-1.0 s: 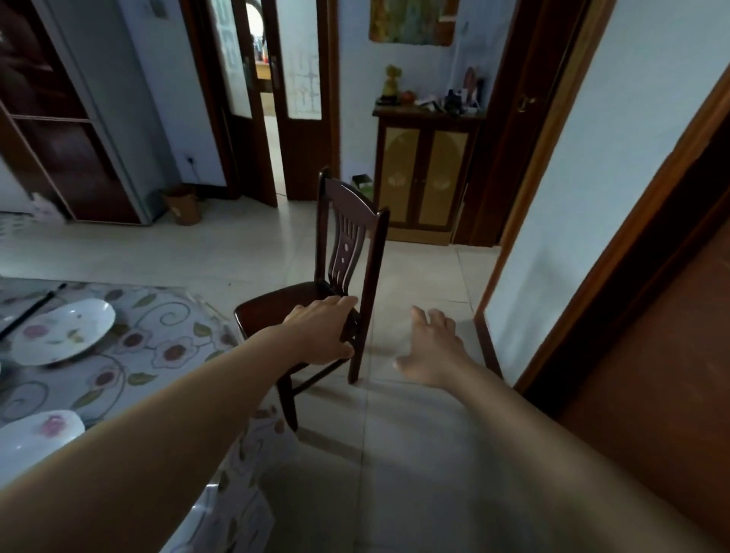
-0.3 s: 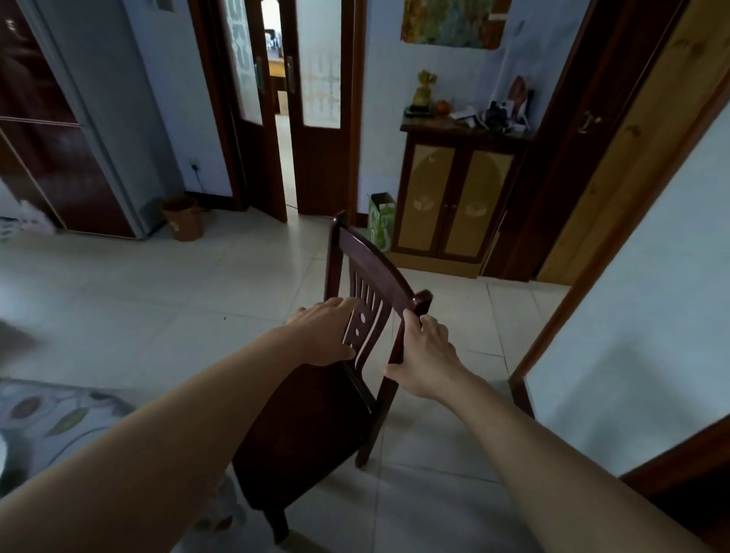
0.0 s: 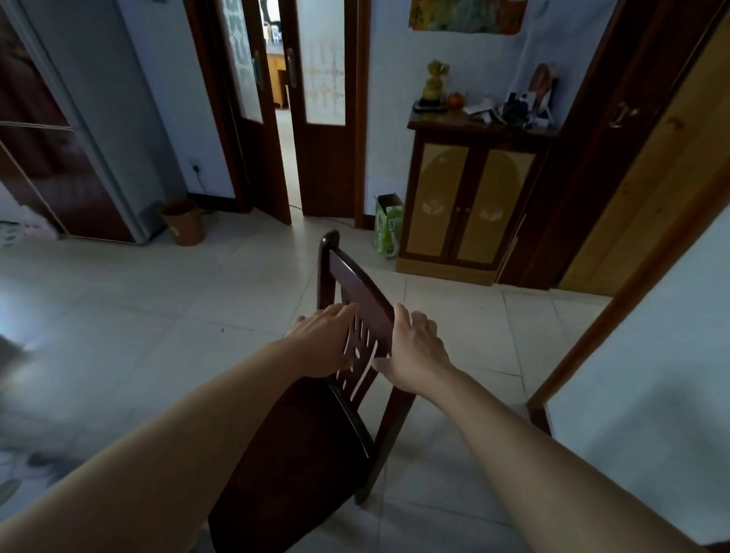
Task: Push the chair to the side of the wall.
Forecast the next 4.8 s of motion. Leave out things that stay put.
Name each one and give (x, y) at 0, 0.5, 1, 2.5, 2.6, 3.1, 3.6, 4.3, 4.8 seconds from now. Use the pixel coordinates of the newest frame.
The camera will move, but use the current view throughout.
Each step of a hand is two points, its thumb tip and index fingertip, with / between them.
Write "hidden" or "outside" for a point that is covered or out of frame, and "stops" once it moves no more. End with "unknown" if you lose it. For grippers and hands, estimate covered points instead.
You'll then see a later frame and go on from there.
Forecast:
dark wooden chair: (342, 393) (342, 393) (343, 390) (534, 364) (553, 368) (569, 368) (569, 357) (561, 369) (560, 369)
left hand: (352, 360)/(359, 298) (353, 299)/(375, 265) (363, 281)/(370, 280) (566, 251)/(576, 254) (587, 258)/(597, 258) (612, 250)/(622, 250) (620, 250)/(627, 248) (608, 266)/(614, 264) (593, 265)/(602, 261)
right hand: (372, 355)/(398, 301) (371, 329)/(383, 291) (375, 317)/(377, 312) (591, 305)/(590, 287) (618, 308)/(612, 293) (639, 286)/(636, 276) (642, 280)/(635, 270) (621, 294)/(633, 293) (612, 293)/(637, 297)

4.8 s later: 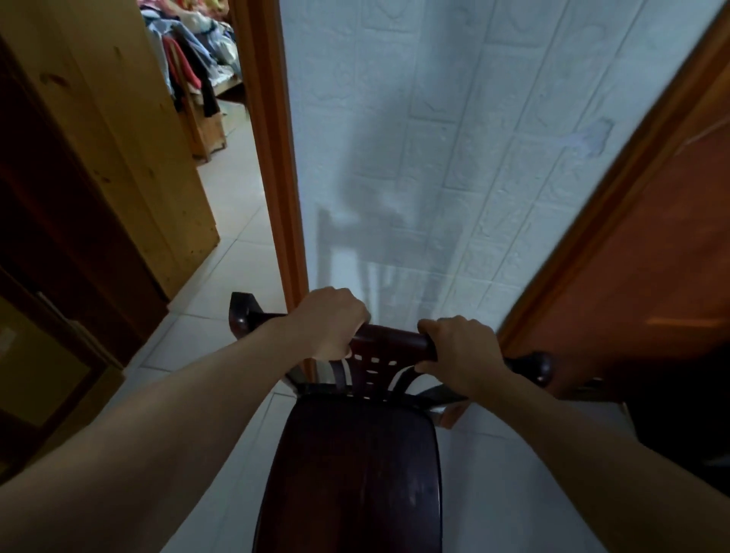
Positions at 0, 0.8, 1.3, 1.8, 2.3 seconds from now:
dark wooden chair: (365, 397) (402, 377) (408, 346) stops
left hand: (347, 347)/(348, 335) (376, 318)/(379, 309) (392, 280)/(393, 260) (388, 276)/(387, 254) (393, 284)/(391, 247)
right hand: (409, 358)/(421, 336) (437, 335)/(446, 319) (434, 285)/(443, 269) (431, 277)/(436, 258) (430, 295)/(442, 259)

